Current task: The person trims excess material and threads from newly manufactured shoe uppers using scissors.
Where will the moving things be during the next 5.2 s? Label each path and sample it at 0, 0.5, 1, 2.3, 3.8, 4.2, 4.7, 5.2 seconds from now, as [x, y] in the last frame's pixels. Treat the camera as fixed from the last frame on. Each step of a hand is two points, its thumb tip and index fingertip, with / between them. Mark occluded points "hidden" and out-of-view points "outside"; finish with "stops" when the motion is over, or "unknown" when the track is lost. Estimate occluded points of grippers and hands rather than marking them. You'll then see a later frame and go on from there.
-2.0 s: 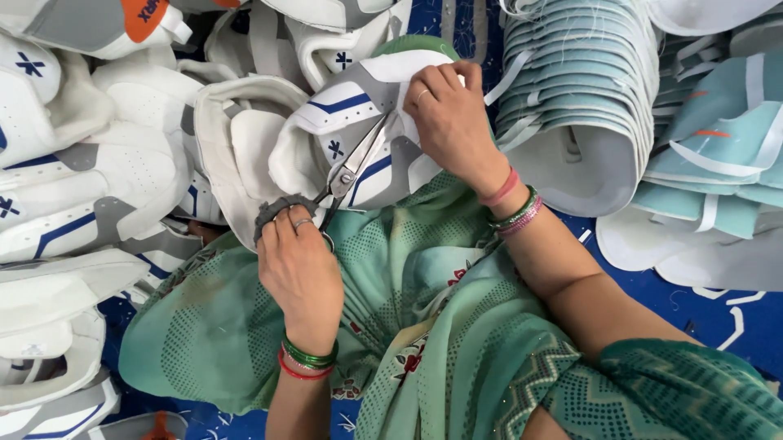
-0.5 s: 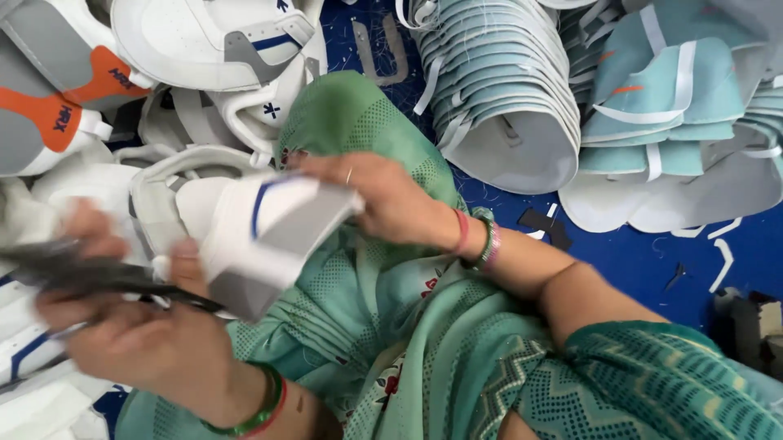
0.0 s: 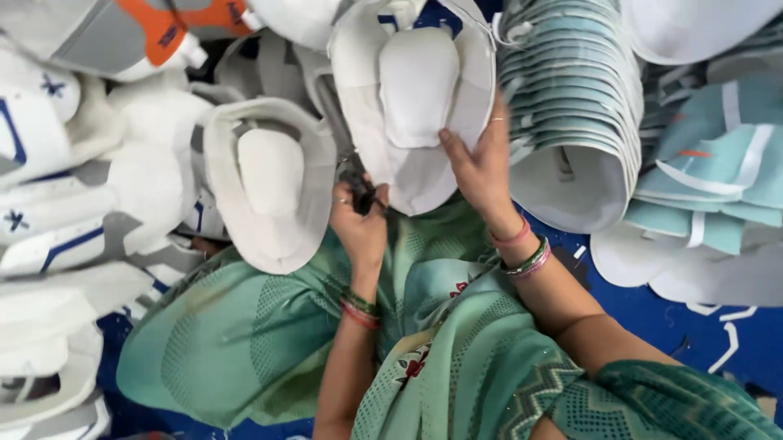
metal scissors: [357, 186] [345, 155] [338, 188] [371, 199] [323, 144] [318, 149] [339, 183] [340, 207]
white and grey shoe upper: [414, 98] [410, 99] [408, 101] [404, 92] [408, 94] [403, 100] [389, 120] [384, 148]
left hand: [383, 187]/[366, 184] [367, 199]/[339, 180] [304, 223]/[295, 204] [348, 250]/[340, 235] [366, 162]/[350, 158] [367, 175]/[351, 172] [378, 199]/[362, 197] [375, 219]/[359, 223]
right hand: [443, 134]/[453, 107] [399, 140]/[393, 133] [403, 106]/[404, 110] [402, 104]/[405, 108] [541, 95]/[543, 78] [437, 124]/[432, 120] [408, 118]/[401, 83] [430, 139]/[425, 129]

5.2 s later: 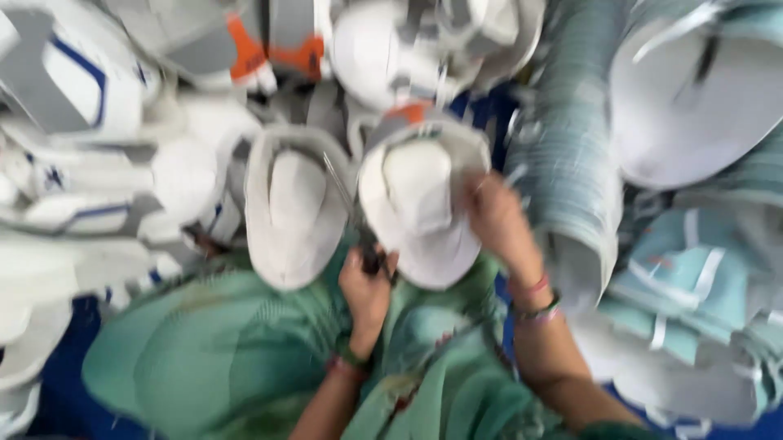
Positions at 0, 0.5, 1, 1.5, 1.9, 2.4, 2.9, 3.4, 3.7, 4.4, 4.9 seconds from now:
metal scissors: [365, 238] [379, 247] [434, 275] [424, 250] [356, 204] [386, 248] [438, 238] [406, 242] [368, 225] [283, 229] [317, 268]
white and grey shoe upper: [423, 196] [429, 210] [440, 197] [436, 190] [433, 193] [441, 190] [434, 190] [436, 191] [437, 191] [420, 174] [420, 186]
left hand: [393, 257]/[378, 257] [395, 258]/[385, 254] [428, 348]/[432, 331] [432, 309]/[429, 301] [407, 235]/[391, 231] [410, 258]/[395, 256] [433, 296]/[437, 290] [428, 280]/[422, 270] [415, 241]/[393, 229] [348, 267]/[326, 251] [341, 312]/[337, 298]
right hand: [464, 198]/[462, 188] [455, 199]/[460, 196] [477, 198]/[481, 198] [488, 181]/[488, 187] [583, 151]/[606, 152] [466, 165]/[467, 159] [464, 168]/[466, 163] [506, 156]/[515, 151] [495, 173]/[491, 180] [498, 171]/[411, 171] [471, 176]/[409, 170]

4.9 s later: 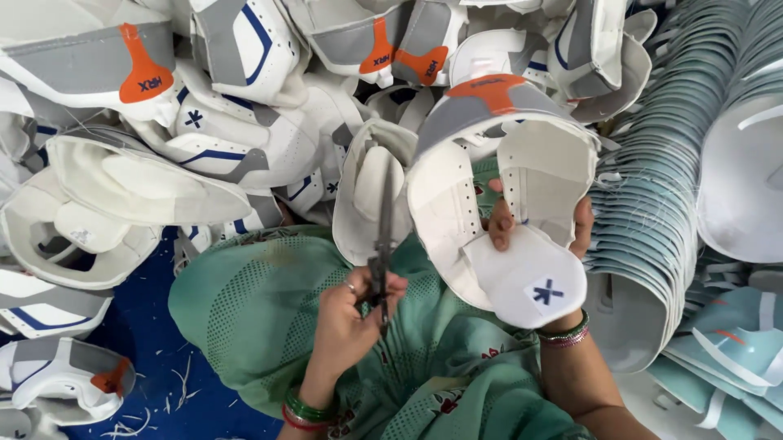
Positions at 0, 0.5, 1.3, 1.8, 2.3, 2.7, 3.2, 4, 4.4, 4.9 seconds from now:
metal scissors: [382, 251] [322, 199] [293, 222] outside [111, 335] [399, 234] [424, 233] [446, 225] [422, 232] [407, 225]
white and grey shoe upper: [504, 196] [434, 216] [423, 219] outside hidden hidden hidden hidden hidden hidden
white and grey shoe upper: [371, 189] [371, 189] [371, 189] [371, 189] [369, 195] [507, 203] [511, 188] [514, 191] [507, 188] [517, 189]
left hand: [395, 297]/[394, 282] [400, 254]/[382, 230] [358, 260]/[345, 236] outside [200, 328]/[202, 302] [430, 278]/[418, 258] [404, 267]/[400, 239] [406, 249]/[410, 229] [389, 260]/[385, 239] [390, 253]/[383, 240]
right hand: [557, 198]/[492, 179] [473, 219]/[474, 215] [491, 222]/[486, 186] [454, 211]/[446, 195] [372, 216]/[370, 205] [567, 226]/[566, 217] [524, 229]/[522, 215] [609, 204]/[623, 196] [511, 226]/[515, 220] [524, 211]/[534, 188]

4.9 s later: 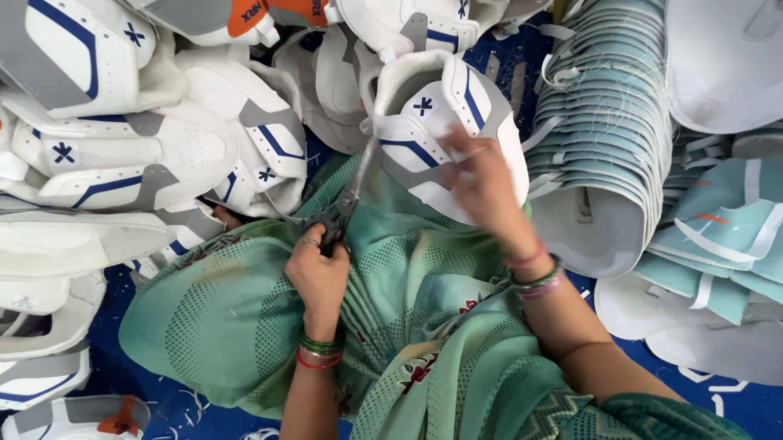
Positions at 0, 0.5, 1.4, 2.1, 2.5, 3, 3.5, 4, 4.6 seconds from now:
metal scissors: [347, 203] [386, 193] [368, 191] [378, 153] [339, 159] [290, 205] [130, 244] [247, 245] outside
white and grey shoe upper: [447, 134] [515, 121] [472, 126] [481, 125] [448, 122] [411, 150] [294, 200] [301, 193] outside
left hand: [338, 238]/[326, 226] [435, 219]/[407, 201] [326, 215]/[325, 191] [409, 164]/[393, 156] [400, 199]/[380, 192] [300, 257]/[283, 239] [228, 265]/[220, 235] [306, 270]/[277, 261] outside
right hand: [461, 158]/[464, 130] [565, 133]/[538, 109] [458, 144]/[457, 145] [551, 205]/[550, 203] [519, 164]/[481, 138] [524, 148]/[416, 126] [355, 266]/[339, 233] [367, 187]/[349, 131] [393, 151]/[378, 140]

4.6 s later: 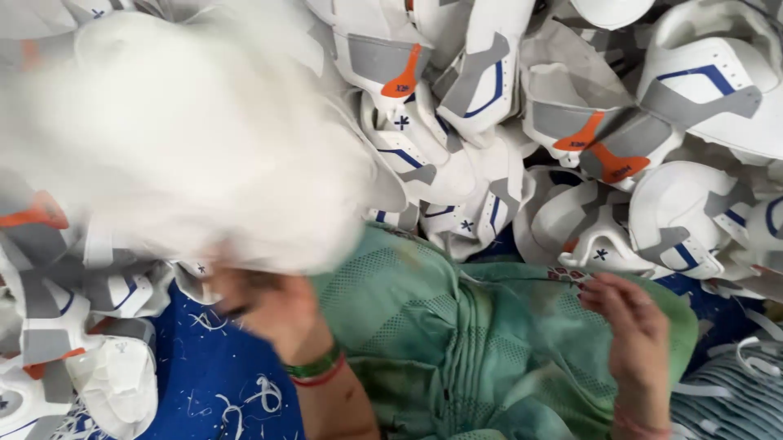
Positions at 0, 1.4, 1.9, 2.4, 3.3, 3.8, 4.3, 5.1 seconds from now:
metal scissors: [239, 287] [430, 210] [469, 310] [454, 259] [481, 259] [526, 316] [537, 328] [540, 322]
white and grey shoe upper: hidden [507, 237] [642, 220] [689, 237] [666, 320] [646, 316] [622, 307] [617, 307]
left hand: [251, 265]/[236, 242] [388, 262]/[389, 256] [449, 331]/[483, 330] [482, 303]/[480, 288] [493, 320]/[498, 299] [487, 334]/[496, 306] [490, 324]/[504, 307] [492, 325]/[505, 302]
right hand: [603, 289]/[596, 272] [607, 296]/[572, 255] [608, 298]/[610, 283] [644, 332]/[648, 318] [690, 424]/[680, 385] [635, 358]/[642, 337] [634, 339]/[635, 337] [649, 329]/[651, 330]

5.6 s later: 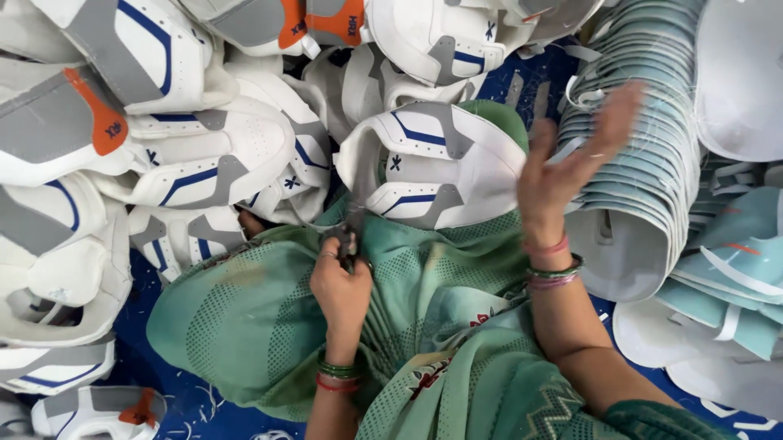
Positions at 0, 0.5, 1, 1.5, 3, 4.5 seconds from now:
metal scissors: [354, 220] [348, 221] [397, 190] [392, 205] [407, 218] [284, 252]
white and grey shoe upper: [431, 165] [496, 119] [504, 152] [499, 147] [500, 150] [406, 150]
left hand: [356, 256]/[347, 242] [394, 249]/[364, 227] [424, 207]/[411, 200] [363, 236]/[351, 210] [367, 245]/[367, 221] [337, 263]/[307, 249]
right hand: [539, 124]/[579, 100] [531, 135]/[519, 119] [598, 152]/[610, 135] [465, 166]/[466, 162] [482, 165]/[484, 169] [495, 145]/[411, 144]

